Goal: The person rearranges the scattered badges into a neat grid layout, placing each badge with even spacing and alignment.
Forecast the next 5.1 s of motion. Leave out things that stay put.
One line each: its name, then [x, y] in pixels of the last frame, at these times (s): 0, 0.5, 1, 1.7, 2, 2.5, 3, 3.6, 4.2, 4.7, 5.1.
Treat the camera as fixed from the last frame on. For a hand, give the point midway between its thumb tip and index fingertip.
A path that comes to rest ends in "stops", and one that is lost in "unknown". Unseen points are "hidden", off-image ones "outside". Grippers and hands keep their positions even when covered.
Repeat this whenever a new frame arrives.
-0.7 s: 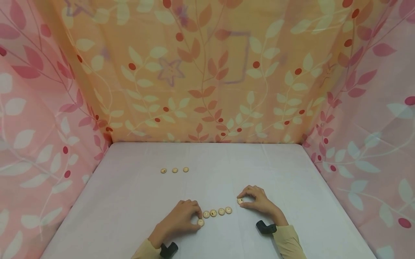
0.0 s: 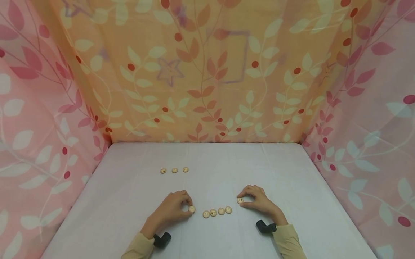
round cream badge: [192, 209] [188, 199] [185, 192] [185, 185] [184, 183] stops
left hand: [191, 212] [185, 202] [183, 194] [182, 186] [182, 184] [182, 183] [183, 183] [183, 184] [187, 187] [192, 193] [197, 200]

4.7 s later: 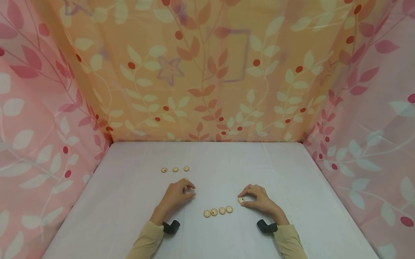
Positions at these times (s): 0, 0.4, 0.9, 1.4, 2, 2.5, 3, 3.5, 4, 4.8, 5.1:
round cream badge: [207, 213] [207, 213] [207, 213] [207, 213] [207, 214] [206, 213] [204, 211] [194, 202] [185, 195] [175, 185] [174, 182]
left hand: [193, 193] [197, 199] [204, 211] [207, 217] [206, 216] [205, 215] [203, 213] [193, 204] [184, 197] [174, 186] [172, 183]

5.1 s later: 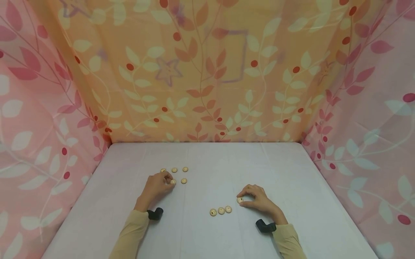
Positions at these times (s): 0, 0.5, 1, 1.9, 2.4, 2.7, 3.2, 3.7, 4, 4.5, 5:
left hand: [171, 183] [171, 183] [171, 182] [171, 183] [171, 183] [171, 185] [177, 187] [187, 192] [194, 195] [204, 203] [213, 212]

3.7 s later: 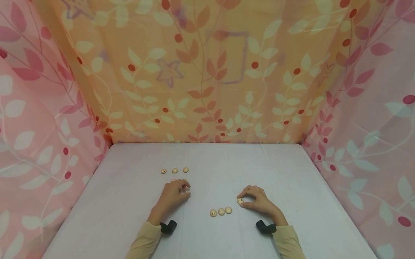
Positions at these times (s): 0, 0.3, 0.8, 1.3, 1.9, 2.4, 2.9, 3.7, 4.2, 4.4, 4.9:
round cream badge with dark mark: [213, 213] [213, 213] [213, 213] [213, 213] [213, 213] [213, 213] [212, 213] [202, 203] [193, 195] [189, 192] [180, 186]
left hand: [188, 193] [195, 196] [204, 203] [213, 213] [215, 216] [215, 216] [213, 216] [203, 206] [194, 197] [190, 194] [181, 188]

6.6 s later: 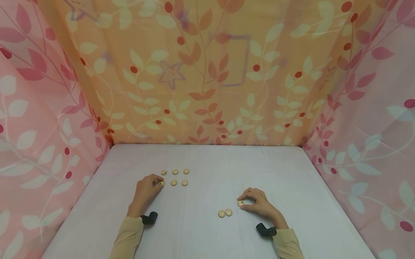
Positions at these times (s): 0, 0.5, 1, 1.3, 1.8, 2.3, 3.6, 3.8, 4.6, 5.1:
left hand: [161, 184] [162, 184] [162, 184] [164, 183] [174, 185] [185, 189] [217, 205] [220, 209] [223, 218] [222, 217]

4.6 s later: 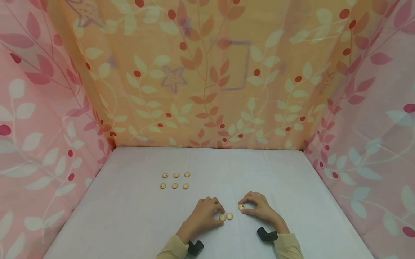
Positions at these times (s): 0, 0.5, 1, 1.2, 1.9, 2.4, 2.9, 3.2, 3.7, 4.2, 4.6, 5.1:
round cream badge: [222, 217] [222, 217] [221, 218] [219, 217] [207, 208] [201, 204] [196, 202] [192, 201] [187, 199] stops
left hand: [223, 220] [223, 220] [221, 220] [219, 219] [207, 210] [201, 206] [195, 203] [192, 202] [186, 201] [184, 200] stops

